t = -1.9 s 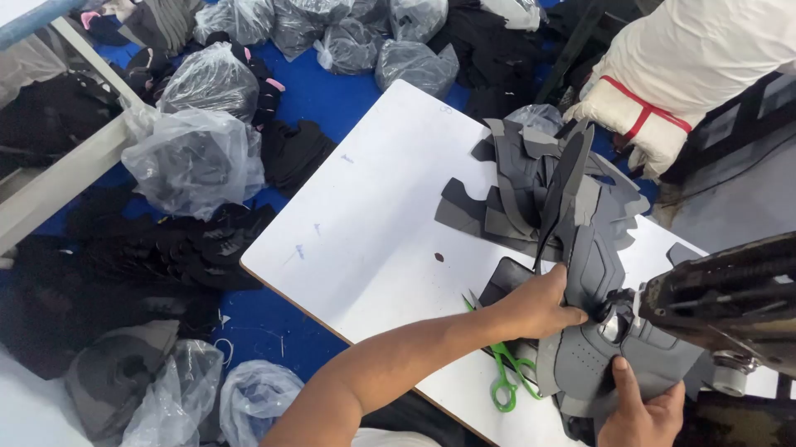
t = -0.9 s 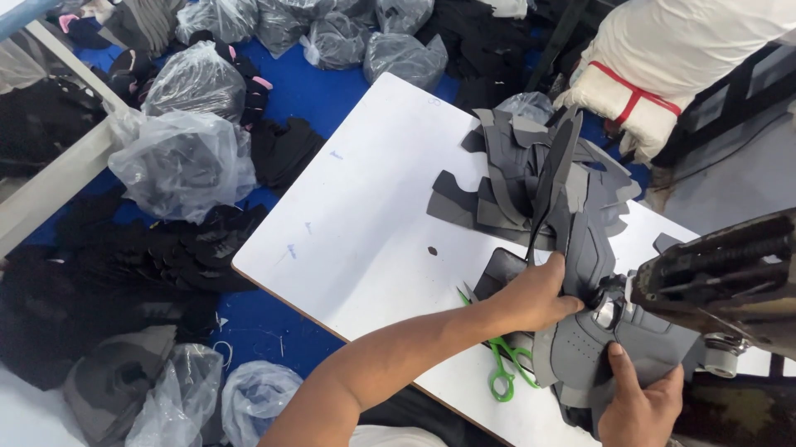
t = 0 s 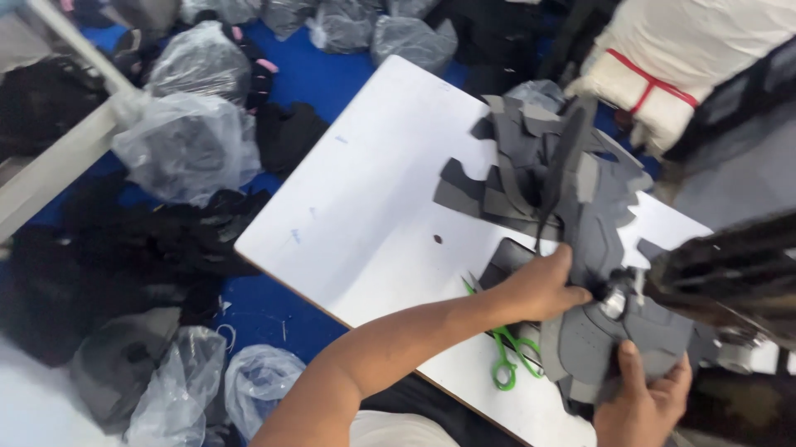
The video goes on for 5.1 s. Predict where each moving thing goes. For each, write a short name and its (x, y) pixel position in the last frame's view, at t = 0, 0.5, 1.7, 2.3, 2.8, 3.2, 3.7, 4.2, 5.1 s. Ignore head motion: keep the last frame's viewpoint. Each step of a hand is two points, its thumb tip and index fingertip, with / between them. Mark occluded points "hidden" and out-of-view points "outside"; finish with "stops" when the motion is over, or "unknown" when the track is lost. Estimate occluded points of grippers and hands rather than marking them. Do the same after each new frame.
grey shoe upper with perforated toe: (602, 305) (593, 301) (591, 286) (588, 274) stops
dark grey shoe upper: (565, 159) (551, 169) (537, 150) (519, 148) (507, 163) (496, 197) (492, 221) (490, 219) (499, 87)
green-handled scissors: (500, 335) (500, 335) (500, 335) (500, 335) (503, 323) (499, 340) (515, 318) (507, 257) (493, 330)
left hand: (587, 299)/(565, 263) (589, 297)/(580, 261) (597, 285)/(587, 241) (600, 279)/(586, 237) (539, 231)/(527, 192) (502, 218)/(509, 194) (493, 234)/(508, 209) (490, 235)/(505, 213) (468, 129)/(467, 102)
right hand: (627, 344)/(664, 331) (621, 339)/(652, 328) (635, 322)/(642, 316) (647, 309)/(646, 307) (514, 362)/(528, 343) (502, 374)/(522, 364) (528, 359)/(499, 361) (512, 275)/(492, 290) (492, 359)/(518, 367)

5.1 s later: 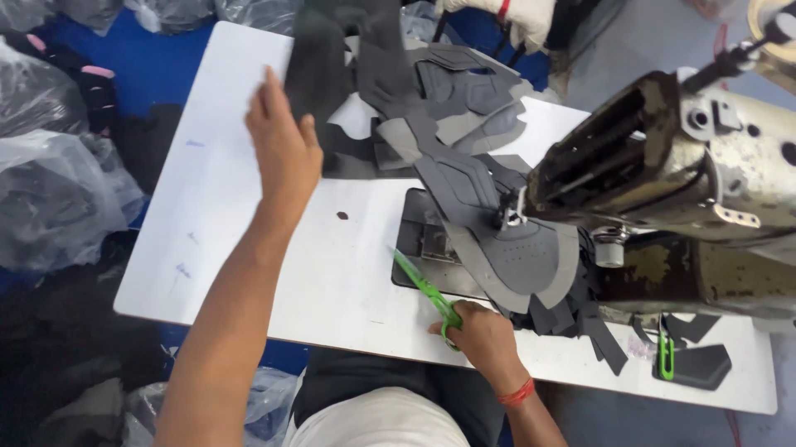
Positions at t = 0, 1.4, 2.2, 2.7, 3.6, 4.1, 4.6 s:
grey shoe upper with perforated toe: (488, 226) (487, 229) (484, 203) (477, 193) (481, 191) (487, 193) (474, 180)
left hand: (310, 116)/(293, 88) (486, 234)/(487, 237) (488, 207)/(486, 210) (485, 201)/(483, 202) (488, 197)/(492, 195) (498, 196)/(499, 200) (497, 190)/(496, 194)
right hand: (435, 327)/(461, 325) (543, 258)/(552, 241) (550, 231)/(544, 231) (541, 215)/(526, 201) (504, 226)/(511, 192) (530, 210)/(517, 190) (570, 201)/(562, 195)

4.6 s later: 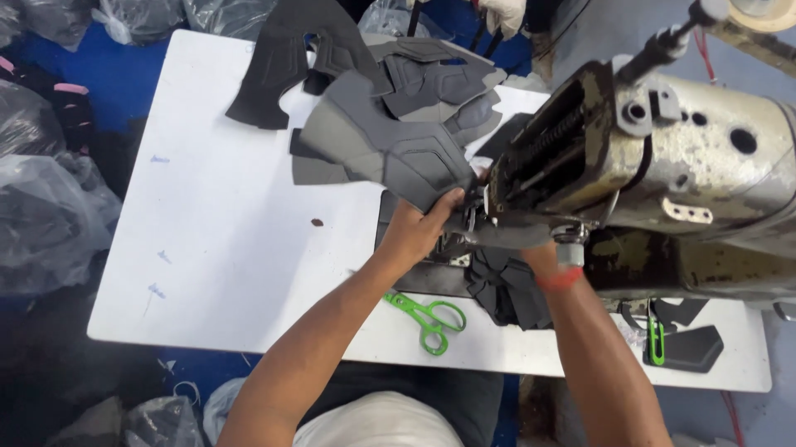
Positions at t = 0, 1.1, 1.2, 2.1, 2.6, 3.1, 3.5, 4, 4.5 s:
grey shoe upper with perforated toe: (445, 180) (434, 167) (415, 171) (394, 251) (396, 263) (389, 271) stops
left hand: (460, 194)/(461, 198) (440, 194)/(439, 183) (422, 210)/(425, 208) (394, 307)/(394, 283) (334, 291)/(321, 287) (323, 295)/(314, 281) (314, 291)/(315, 278) (314, 294)/(314, 283) (319, 312)/(311, 271)
right hand: (550, 193)/(542, 186) (526, 223)/(515, 227) (528, 248)/(514, 254) (436, 282)/(425, 263) (444, 297)/(438, 274) (441, 349)/(438, 325) (447, 351)/(444, 324) (448, 346)/(444, 324) (443, 354)/(441, 338)

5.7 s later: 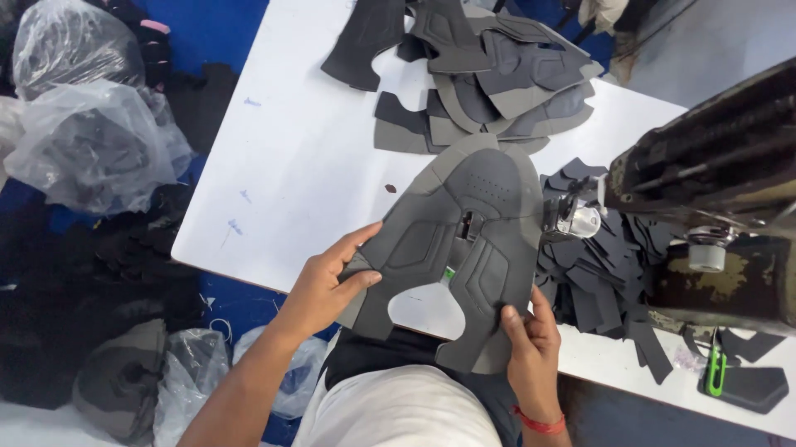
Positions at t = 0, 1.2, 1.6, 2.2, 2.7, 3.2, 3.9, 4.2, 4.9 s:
left hand: (378, 277)/(380, 225) (381, 248)/(376, 226) (378, 246)/(373, 223) (378, 244)/(376, 223) (376, 243)/(376, 227) (382, 249)/(377, 229) (382, 239)/(374, 207) (393, 251)/(386, 221) (484, 281)/(469, 261)
right hand: (508, 311)/(518, 280) (515, 295)/(509, 273) (513, 296)/(512, 272) (512, 295)/(509, 271) (510, 296)/(508, 272) (511, 297)/(508, 275) (516, 271)/(504, 255) (511, 274)/(499, 260) (508, 276)/(490, 269)

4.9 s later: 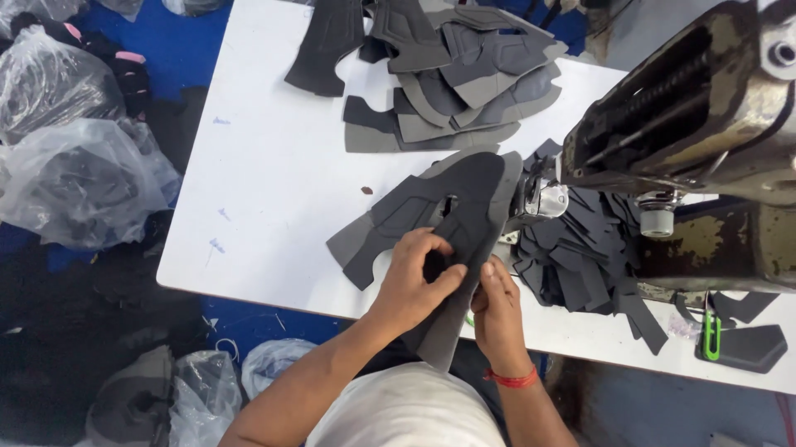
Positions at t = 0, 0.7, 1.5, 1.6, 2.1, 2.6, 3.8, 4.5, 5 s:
grey shoe upper with perforated toe: (445, 226) (437, 223) (441, 235) (438, 233) (423, 220) (422, 230) (429, 229) (429, 237) (429, 237)
left hand: (460, 274)/(445, 255) (445, 272)/(441, 267) (380, 235)/(378, 229) (381, 240)/(365, 258) (359, 199)/(325, 214) (370, 236)/(361, 262) (377, 264)/(389, 267) (382, 281)/(382, 267) (380, 276)/(389, 262)
right hand: (487, 266)/(470, 261) (480, 265)/(469, 256) (486, 274)/(480, 253) (487, 268)/(480, 251) (470, 266)/(455, 254) (475, 271)/(483, 259) (418, 293)/(422, 297) (411, 282)/(412, 282) (412, 275)/(409, 276)

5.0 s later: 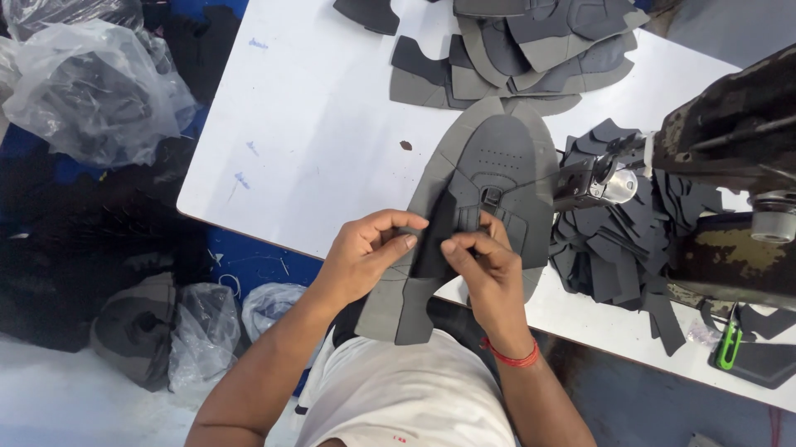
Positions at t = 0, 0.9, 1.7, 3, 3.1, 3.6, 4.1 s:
grey shoe upper with perforated toe: (473, 209) (470, 211) (475, 204) (467, 203) (468, 203) (464, 198) (480, 223)
left hand: (412, 242)/(423, 228) (423, 230)/(421, 220) (417, 222)/(410, 185) (410, 180)/(391, 193) (414, 169)/(398, 176) (405, 159)/(391, 171) (415, 206)/(412, 221)
right hand: (449, 246)/(445, 247) (454, 242)/(483, 201) (445, 255)/(478, 204) (514, 262)/(507, 242) (506, 262)/(500, 245) (494, 260)/(490, 244) (522, 281)/(519, 269)

